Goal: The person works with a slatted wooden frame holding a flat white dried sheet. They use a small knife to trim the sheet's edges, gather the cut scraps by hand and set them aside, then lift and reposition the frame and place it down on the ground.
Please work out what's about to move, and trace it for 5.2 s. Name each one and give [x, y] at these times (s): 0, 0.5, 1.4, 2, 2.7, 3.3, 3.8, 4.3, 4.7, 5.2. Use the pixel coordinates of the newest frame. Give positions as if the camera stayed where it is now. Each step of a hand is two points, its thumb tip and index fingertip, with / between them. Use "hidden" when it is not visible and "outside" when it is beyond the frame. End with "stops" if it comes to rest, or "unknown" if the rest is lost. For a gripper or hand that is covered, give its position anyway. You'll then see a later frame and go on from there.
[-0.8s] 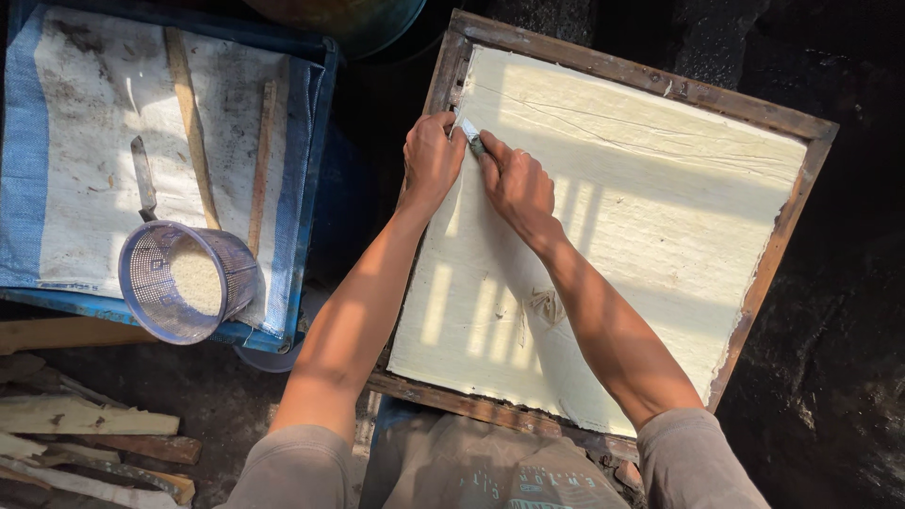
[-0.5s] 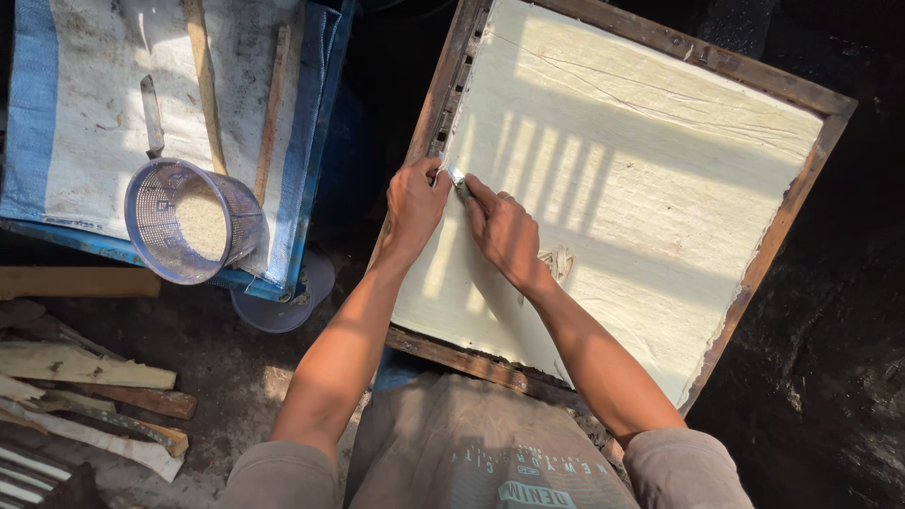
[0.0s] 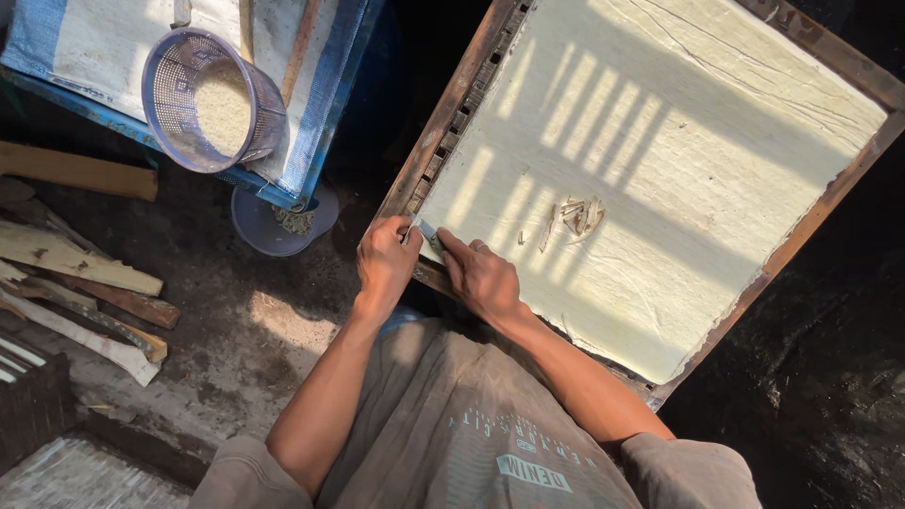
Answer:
small wooden-handled knife: [440, 246] [447, 245] [585, 352] [601, 348] [799, 133] [784, 134] [735, 192] [675, 272] [629, 333] [586, 386]
long thin trimmed strip: [409, 233] [404, 244] [534, 199] stops
bunch of short sheet scraps: hidden hidden hidden [603, 102] [578, 135] stops
left hand: [418, 227]/[410, 221] [390, 234]/[398, 231] [581, 140]/[562, 77] [608, 103]/[612, 66] [507, 140]/[516, 105] [482, 157]/[474, 96] [485, 151]/[477, 95] [494, 148]/[487, 93] [503, 145]/[493, 88] [499, 139]/[490, 83]
right hand: [448, 254]/[443, 226] [465, 248]/[455, 230] [615, 358]/[614, 327] [617, 357]/[613, 325] [798, 122]/[781, 107] [780, 121]/[770, 105] [733, 179]/[724, 165] [677, 259]/[669, 243] [632, 320]/[625, 302] [591, 369]/[585, 353]

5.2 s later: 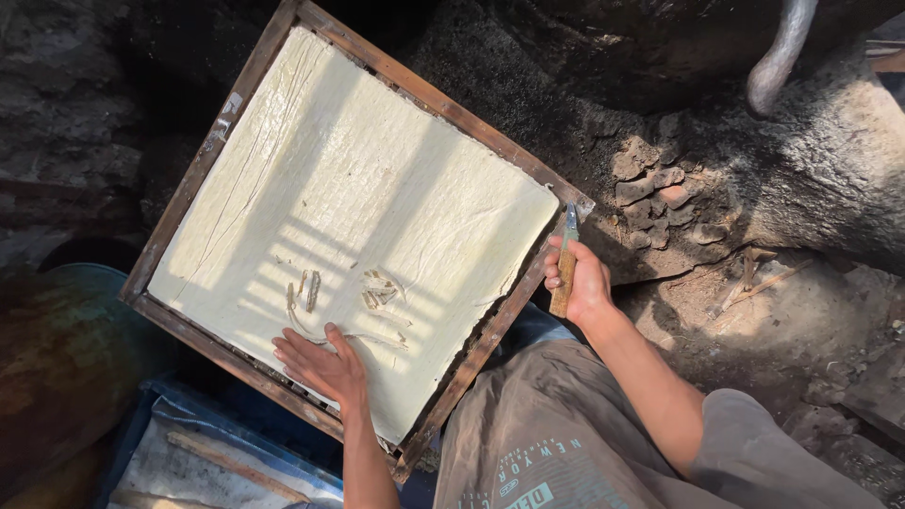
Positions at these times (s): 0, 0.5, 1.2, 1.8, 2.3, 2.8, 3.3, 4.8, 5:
small wooden-handled knife: [566, 263] [477, 207] [477, 207] [477, 207] [477, 207] [477, 207] [478, 202] [377, 367] [390, 348]
bunch of short sheet scraps: [308, 290] [308, 290] [308, 290] [308, 290] [318, 278] [334, 310] [334, 310] hidden hidden
bunch of curled sheet trimmings: hidden hidden [362, 174] [343, 191] [356, 265] [353, 284] stops
left hand: [331, 327]/[286, 332] [328, 324]/[285, 332] [334, 334]/[288, 339] [340, 332]/[295, 336] [325, 279]/[289, 272] [402, 350]/[336, 349] [369, 295]/[307, 287] [422, 429]/[420, 389] [434, 413]/[433, 374]
right hand: [562, 238]/[548, 239] [506, 184]/[515, 160] [370, 131]/[379, 84] [310, 118]/[302, 68] [334, 252]/[315, 232] [354, 194]/[344, 166] [489, 205]/[485, 172] [410, 365]/[400, 376] [421, 348]/[415, 361]

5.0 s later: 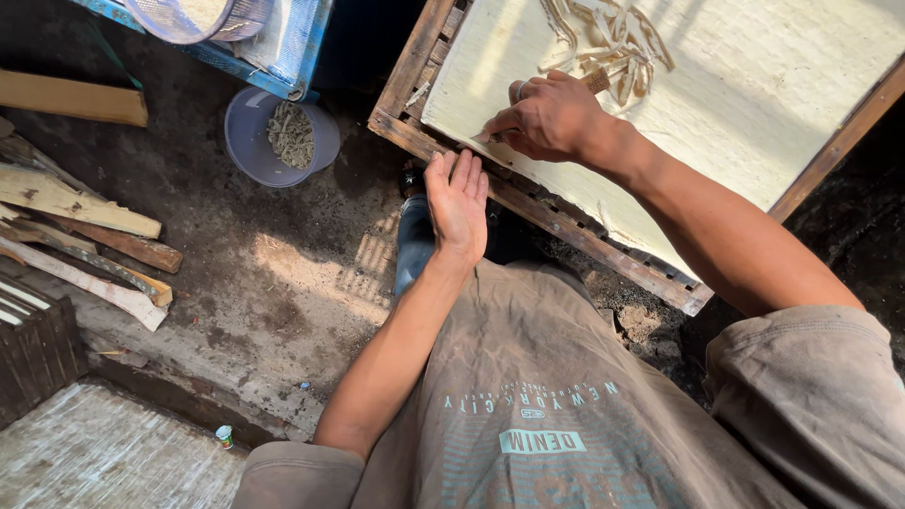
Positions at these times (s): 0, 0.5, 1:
small wooden-handled knife: [544, 109] [629, 159] [686, 206]
left hand: [431, 161]/[452, 152] [450, 166]/[472, 164] [412, 137]/[444, 144]
right hand: [509, 142]/[489, 132] [576, 187]/[557, 177] [627, 221]/[615, 217]

